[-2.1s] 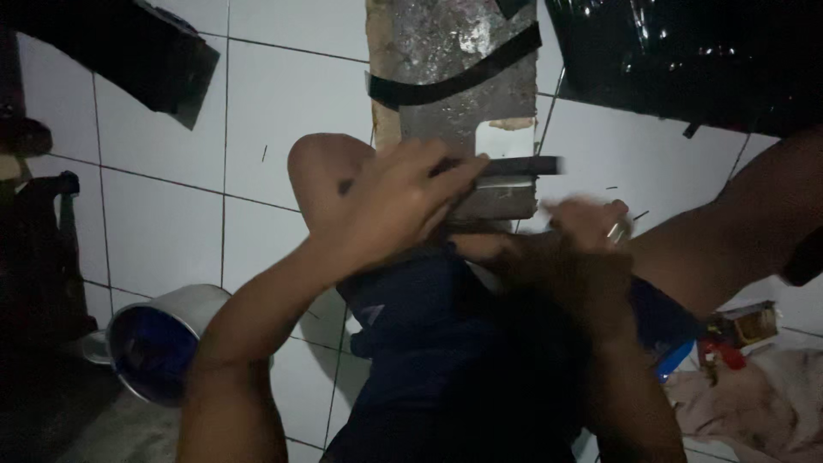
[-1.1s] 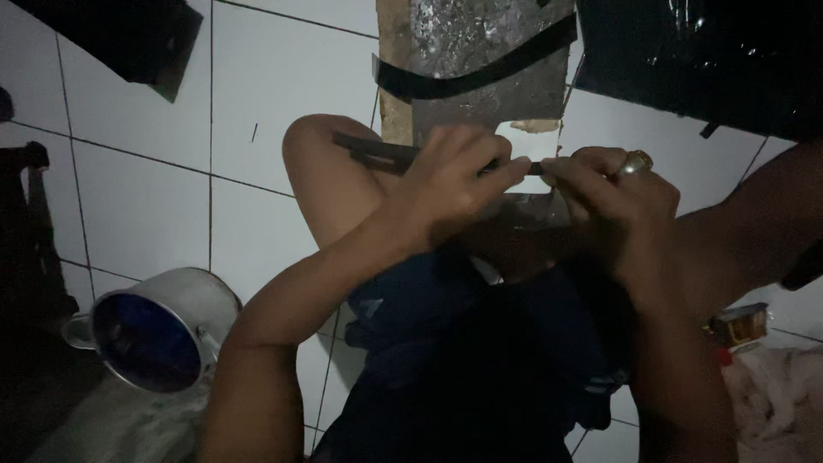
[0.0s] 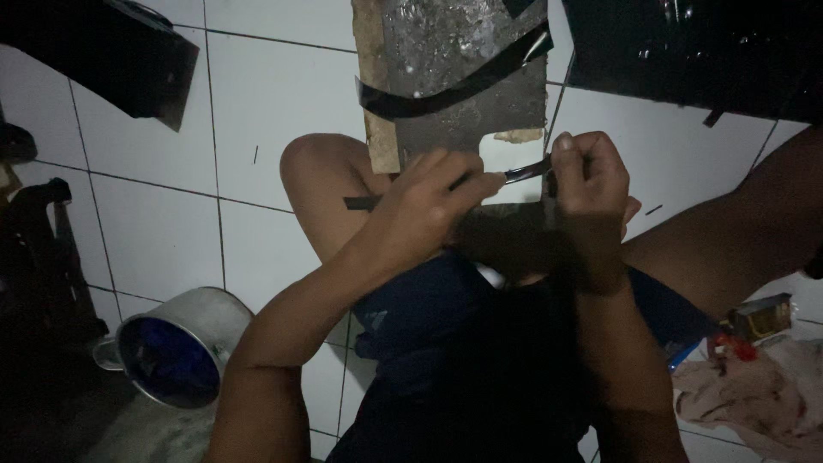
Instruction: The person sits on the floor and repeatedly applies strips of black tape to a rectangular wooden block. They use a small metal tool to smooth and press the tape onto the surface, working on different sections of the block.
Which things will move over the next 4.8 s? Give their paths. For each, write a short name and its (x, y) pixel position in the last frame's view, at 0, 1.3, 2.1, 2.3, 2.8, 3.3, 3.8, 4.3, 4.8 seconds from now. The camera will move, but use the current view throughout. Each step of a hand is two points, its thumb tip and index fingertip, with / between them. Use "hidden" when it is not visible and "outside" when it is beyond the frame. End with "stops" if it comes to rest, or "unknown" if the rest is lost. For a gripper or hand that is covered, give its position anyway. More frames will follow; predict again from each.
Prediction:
narrow black tape strip: (495, 179) (524, 175) (608, 155) (679, 132) hidden hidden hidden hidden hidden
wide black tape strip: (457, 93) (457, 93) (457, 93) (457, 93) (465, 118) (455, 193) (418, 210) (429, 202) (445, 199)
small metal tool: (463, 180) (470, 181) hidden hidden hidden hidden (458, 187) (456, 189) (470, 197)
left hand: (472, 196)/(500, 178) (484, 200)/(510, 178) (511, 198)/(538, 171) (492, 169)/(503, 141) (457, 139)/(479, 104) (460, 227)/(464, 194) (489, 230)/(495, 185) (489, 214)/(496, 195) (484, 219)/(504, 196)
right hand: (563, 141)/(556, 161) (597, 107)/(591, 124) (711, 127)/(695, 134) (753, 133)/(746, 139) (762, 86)/(770, 69) (526, 198)/(523, 172) (523, 206)/(519, 176) (531, 229)/(522, 187) (559, 188)/(553, 171)

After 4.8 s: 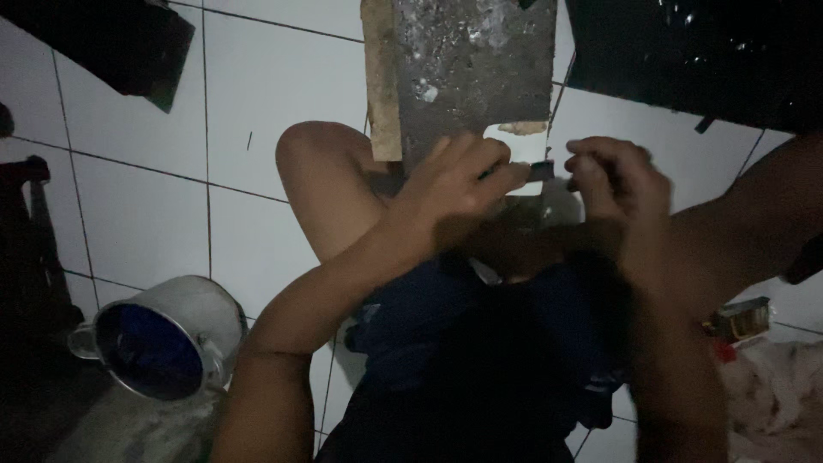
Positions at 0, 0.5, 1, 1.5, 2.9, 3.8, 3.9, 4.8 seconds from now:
wide black tape strip: (463, 172) (511, 173) (529, 172) (539, 171) hidden hidden hidden hidden
tapered black tape strip: hidden hidden hidden hidden hidden (415, 174) (414, 175) (429, 201)
left hand: (501, 194)/(524, 170) (493, 181)/(524, 166) (501, 185)/(528, 168) (502, 183)/(531, 167) (506, 182)/(534, 144) (497, 199)/(521, 169) (495, 196)/(522, 172) (516, 198)/(533, 173)
right hand: (579, 164)/(572, 148) (573, 138)/(567, 155) (604, 125)/(597, 142) (616, 116)/(608, 136) (507, 318)/(515, 284) (547, 192)/(542, 170) (549, 193)/(542, 171) (563, 167)/(563, 166)

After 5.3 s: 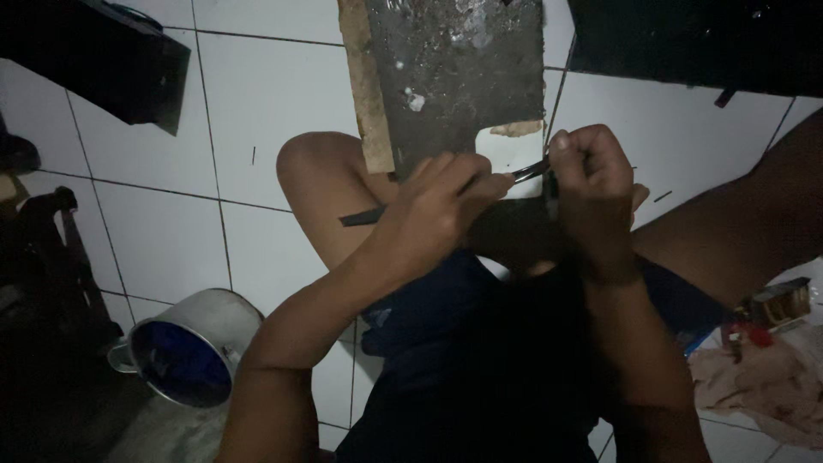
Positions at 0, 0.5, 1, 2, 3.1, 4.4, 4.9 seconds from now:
tapered black tape strip: (469, 190) (519, 178) (534, 172) (556, 142) hidden hidden hidden
wide black tape strip: hidden hidden hidden hidden outside (437, 188) (443, 188)
left hand: (485, 202)/(507, 178) (492, 202)/(511, 178) (493, 202)/(512, 178) (508, 204)/(544, 177) outside (497, 196)/(502, 168) (489, 204)/(508, 182)
right hand: (560, 138)/(558, 155) (577, 110)/(576, 131) (592, 91)/(586, 106) (614, 79)/(607, 86) (781, 39)/(806, 28) (524, 184)/(519, 163) (556, 196)/(529, 175)

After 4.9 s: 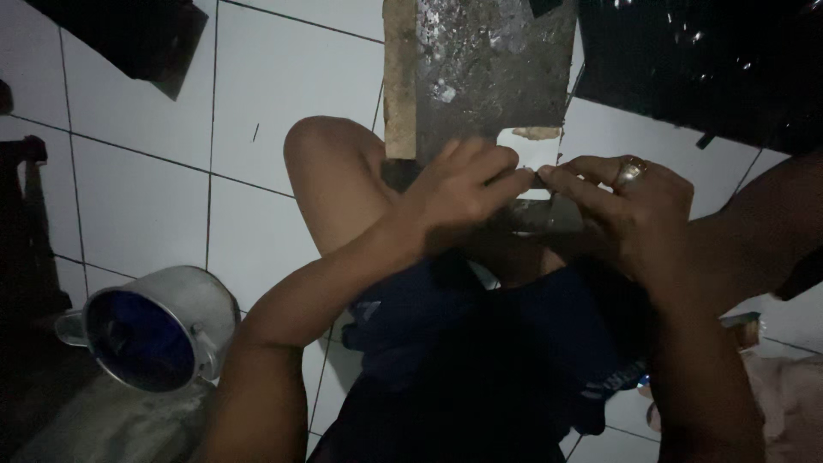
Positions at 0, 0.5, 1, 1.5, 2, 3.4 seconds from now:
wide black tape strip: (463, 177) (454, 191) (522, 176) (545, 173) (559, 172) hidden
small metal tool: hidden hidden (499, 173) (501, 172) (503, 182) (457, 160)
left hand: (506, 196)/(528, 176) (525, 188)/(546, 165) (510, 190)/(535, 171) (518, 188)/(539, 168) (536, 196)/(548, 167) (479, 185)/(503, 152)
right hand: (567, 196)/(546, 172) (567, 156)/(565, 162) (585, 140)/(582, 155) (599, 120)/(595, 138) (605, 116)/(600, 128) (524, 231)/(536, 204)

